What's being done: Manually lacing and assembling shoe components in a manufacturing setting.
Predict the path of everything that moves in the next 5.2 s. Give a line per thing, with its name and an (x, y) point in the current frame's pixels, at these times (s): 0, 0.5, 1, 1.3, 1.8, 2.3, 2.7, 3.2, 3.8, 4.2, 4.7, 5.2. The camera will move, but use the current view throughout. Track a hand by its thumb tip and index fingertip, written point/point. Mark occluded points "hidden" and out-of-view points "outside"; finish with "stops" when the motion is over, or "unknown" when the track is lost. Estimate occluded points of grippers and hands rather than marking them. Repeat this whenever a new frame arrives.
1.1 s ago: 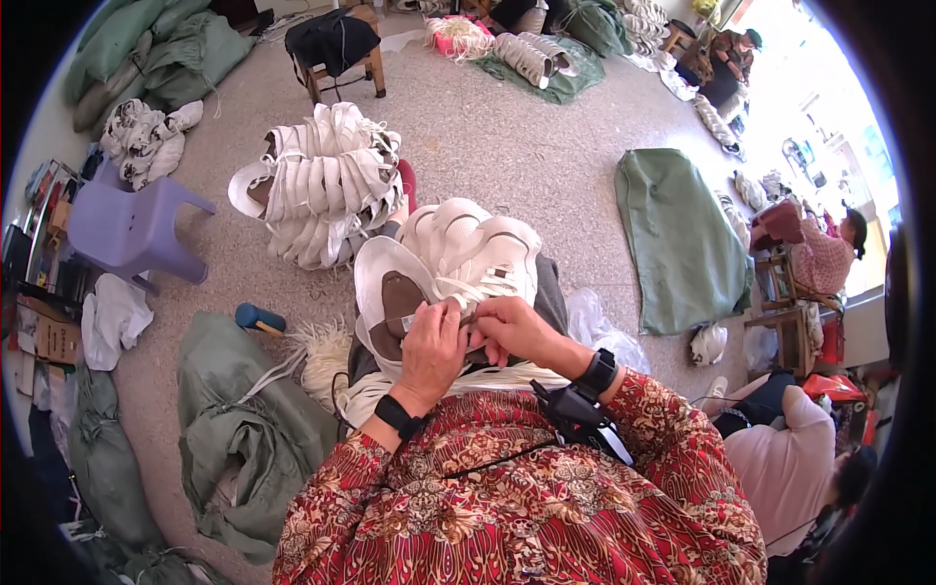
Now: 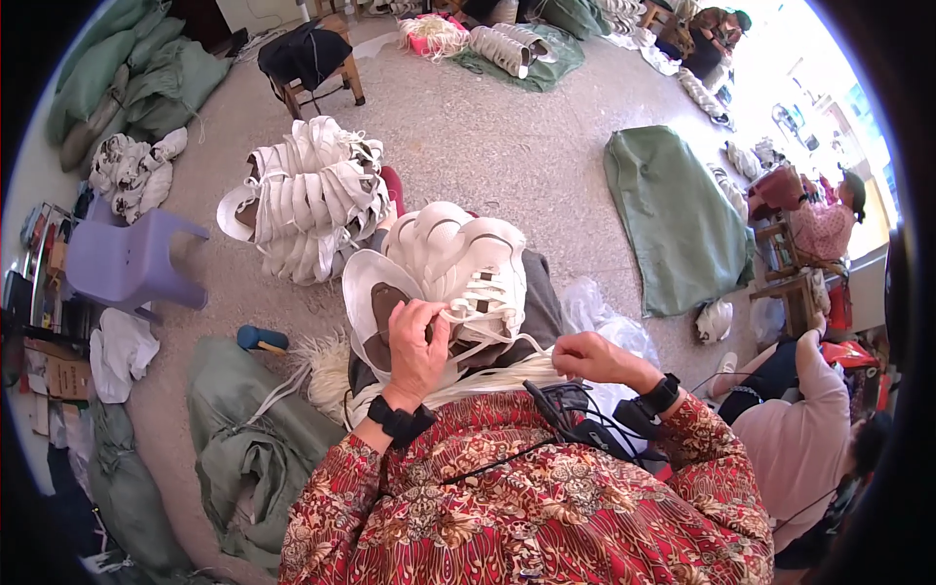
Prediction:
laced white shoe upper: (484, 285) (494, 274) (487, 307) (421, 300) (377, 311) (345, 327) (341, 323) (341, 323) (341, 323) (341, 323) (390, 383) (352, 322)
stack of nested white shoe uppers: (429, 238) (429, 238) (429, 238) (429, 238) (429, 238) (435, 261) (445, 255) (478, 281) (635, 406) (656, 401) (510, 269) (503, 248)
left hand: (450, 328)/(445, 310) (446, 337)/(441, 327) (421, 379)/(412, 359) (433, 388)/(423, 364) (462, 418)/(469, 398) (397, 396)/(395, 360) (430, 367)/(418, 332) (404, 377)/(402, 360) (374, 421)/(376, 385) (327, 465)/(330, 427) (371, 397)/(375, 361) (381, 259)/(385, 261)
right hand: (557, 360)/(562, 366) (529, 335)/(526, 319) (516, 341)/(507, 341) (404, 276)/(420, 308) (350, 324)/(370, 324) (478, 245)/(469, 256) (460, 248)/(456, 242) (463, 228)/(443, 242) (606, 237)/(576, 217) (671, 379)/(653, 355) (484, 282)/(471, 262) (535, 317)/(523, 298)

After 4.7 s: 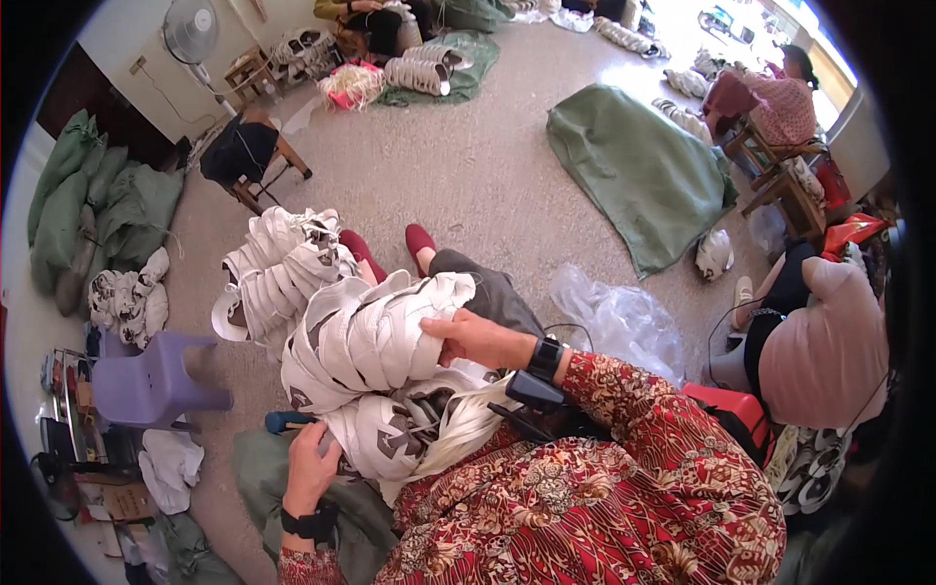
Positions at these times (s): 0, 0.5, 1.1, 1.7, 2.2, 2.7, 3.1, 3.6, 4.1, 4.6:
laced white shoe upper: (373, 436) (319, 397) stops
stack of nested white shoe uppers: (377, 336) (390, 268) (409, 316) (458, 444) (416, 337) (446, 335) (426, 316) (447, 278) (515, 305) (538, 349)
left hand: (363, 451)/(366, 419) (336, 334)/(351, 330) (353, 376)/(368, 355) (404, 476)/(384, 410) (432, 387)/(415, 351) (379, 421)/(379, 391) (400, 423)/(384, 385) (437, 376)/(420, 332) (453, 353)/(437, 297) (444, 390)/(431, 332)
right hand: (425, 326)/(413, 309) (496, 336)/(482, 320) (423, 335)/(413, 312) (587, 409)/(568, 386) (507, 361)/(488, 335) (555, 352)/(542, 326) (522, 306)/(508, 302) (483, 287)/(475, 263) (543, 331)/(539, 315) (521, 309)/(519, 271)

